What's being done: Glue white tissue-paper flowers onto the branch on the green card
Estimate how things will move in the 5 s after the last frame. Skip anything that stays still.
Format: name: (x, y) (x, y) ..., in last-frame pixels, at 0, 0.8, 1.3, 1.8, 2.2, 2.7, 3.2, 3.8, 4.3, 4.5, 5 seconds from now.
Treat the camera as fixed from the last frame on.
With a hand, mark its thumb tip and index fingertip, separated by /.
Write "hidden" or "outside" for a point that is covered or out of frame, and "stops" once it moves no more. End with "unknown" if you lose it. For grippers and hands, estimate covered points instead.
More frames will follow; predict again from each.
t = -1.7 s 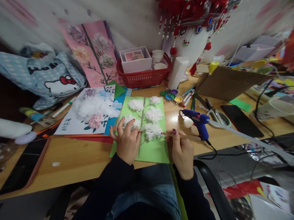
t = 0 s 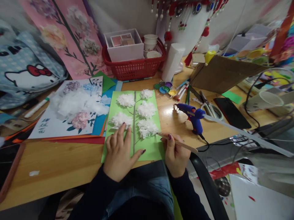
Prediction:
rose-gold tweezers: (178, 143) (178, 131) (186, 136) (187, 137) (186, 137) (185, 137) (184, 137) (184, 137) (185, 137) (181, 136) (178, 134)
small white tissue-paper piece: hidden hidden hidden hidden hidden hidden hidden hidden (101, 105) (107, 113) (154, 140)
left hand: (141, 147)/(131, 128) (141, 147)/(133, 129) (117, 137)/(122, 132) (94, 104)/(97, 104) (101, 108)/(101, 108) (99, 107)/(100, 106) (101, 108)/(101, 107) (100, 106)/(101, 106) (92, 103)/(93, 105) (101, 108)/(100, 110) (153, 135)/(150, 136)
right hand: (168, 138)/(162, 137) (170, 127)/(163, 135) (182, 129)/(171, 133) (183, 128)/(172, 133) unknown

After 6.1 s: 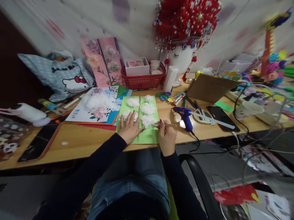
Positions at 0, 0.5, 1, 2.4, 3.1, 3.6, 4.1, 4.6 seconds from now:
rose-gold tweezers: (166, 125) (173, 125) hidden (171, 125) (175, 127) (169, 126) (165, 124) (171, 123)
left hand: (141, 127)/(139, 117) (141, 127)/(139, 117) (117, 109)/(121, 107) (149, 123)/(150, 121) (153, 122)/(156, 121) (135, 115)/(139, 111) stops
right hand: (163, 122)/(158, 123) (172, 120)/(164, 123) unknown

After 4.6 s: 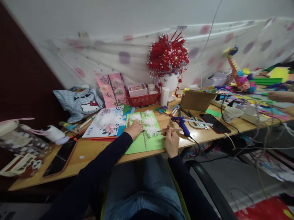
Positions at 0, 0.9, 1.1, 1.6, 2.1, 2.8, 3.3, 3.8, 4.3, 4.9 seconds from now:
rose-gold tweezers: (170, 130) (173, 133) (173, 133) (170, 133) (169, 132) (167, 133) (166, 131) (171, 131) (175, 132) (177, 132)
small white tissue-paper piece: hidden hidden (121, 119) (144, 132) (154, 135) hidden hidden hidden hidden hidden
left hand: (142, 129)/(144, 125) (124, 119)/(123, 116) (121, 117)/(120, 117) (145, 127)/(145, 128) (155, 130)/(155, 131) (151, 134)/(149, 124) (154, 138)/(152, 123) (154, 138)/(152, 124) (154, 141)/(153, 122) (122, 118)/(123, 118)
right hand: (169, 127)/(163, 131) (172, 128)/(165, 133) (173, 128)/(165, 133) (168, 129)/(162, 135) (167, 129)/(163, 132) (164, 130)/(160, 132) (162, 129)/(159, 132) (168, 127)/(163, 130) (173, 126)/(168, 130) (174, 127)/(171, 129)

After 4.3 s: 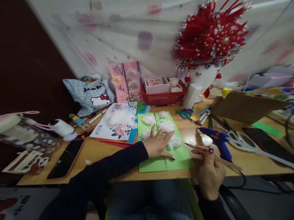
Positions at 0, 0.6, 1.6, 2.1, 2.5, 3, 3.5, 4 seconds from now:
rose-gold tweezers: (213, 156) (215, 156) (208, 154) (210, 160) (202, 160) (205, 158) (200, 158) (198, 158)
small white tissue-paper piece: hidden hidden (136, 119) (148, 121) (167, 152) (181, 152) (178, 148) hidden
left hand: (175, 158)/(175, 131) (135, 119)/(135, 119) (134, 117)/(133, 118) (146, 118)/(146, 119) (167, 148)/(167, 149) (176, 150)/(176, 151) (173, 142)/(177, 143) (171, 154)/(169, 136)
right hand: (211, 149)/(197, 148) (212, 150)/(203, 147) (209, 148)/(201, 147) (207, 153)/(198, 154) (197, 153)/(189, 154) (199, 152)/(190, 151) (196, 153)/(186, 153) (190, 152)/(182, 150)

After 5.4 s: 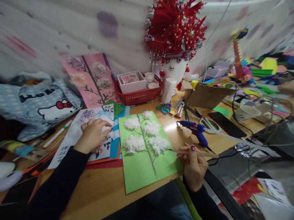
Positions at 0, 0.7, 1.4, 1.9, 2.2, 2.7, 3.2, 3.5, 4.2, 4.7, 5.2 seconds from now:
rose-gold tweezers: (194, 153) (192, 153) (188, 150) (185, 153) (183, 153) (186, 148) (193, 150) (193, 151) (191, 151) (195, 151) (195, 154)
small white tissue-paper piece: hidden (109, 130) (167, 157) (163, 148) hidden hidden hidden hidden hidden hidden hidden
small white tissue-paper piece: hidden hidden hidden hidden hidden hidden hidden (117, 135) (140, 150) (171, 152) (171, 153)
left hand: (110, 128)/(111, 128) (106, 131)/(106, 131) (163, 155)/(164, 159) (156, 145)/(160, 144) (148, 157)/(146, 141) (151, 158)/(147, 141) (118, 141)/(123, 139) (115, 138)/(116, 135) (137, 149)/(138, 150) (165, 151)/(166, 152) (163, 148)/(163, 149)
right hand: (191, 147)/(180, 152) (190, 147)/(179, 156) (184, 145)/(174, 151) (180, 148)/(173, 151) (176, 149)/(171, 152) (180, 143)/(172, 152) (189, 145)/(180, 151) (188, 146)/(179, 153) (187, 146)/(177, 156) (193, 146)/(180, 150) (193, 150)/(181, 155)

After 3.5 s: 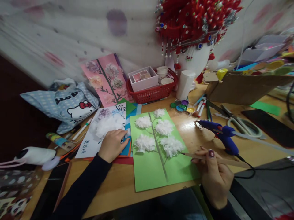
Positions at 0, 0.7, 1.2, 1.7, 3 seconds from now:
rose-gold tweezers: (215, 159) (212, 159) (218, 161) (217, 164) (186, 134)
small white tissue-paper piece: (128, 133) (149, 151) (186, 157) (185, 158) hidden
left hand: (126, 137)/(128, 134) (146, 150)/(147, 151) (178, 155)/(180, 156) (175, 151)/(176, 152) (161, 162)/(157, 143)
right hand: (208, 153)/(196, 159) (206, 153)/(193, 162) (214, 154)/(196, 156) (214, 159)/(199, 163) (180, 136)/(178, 142)

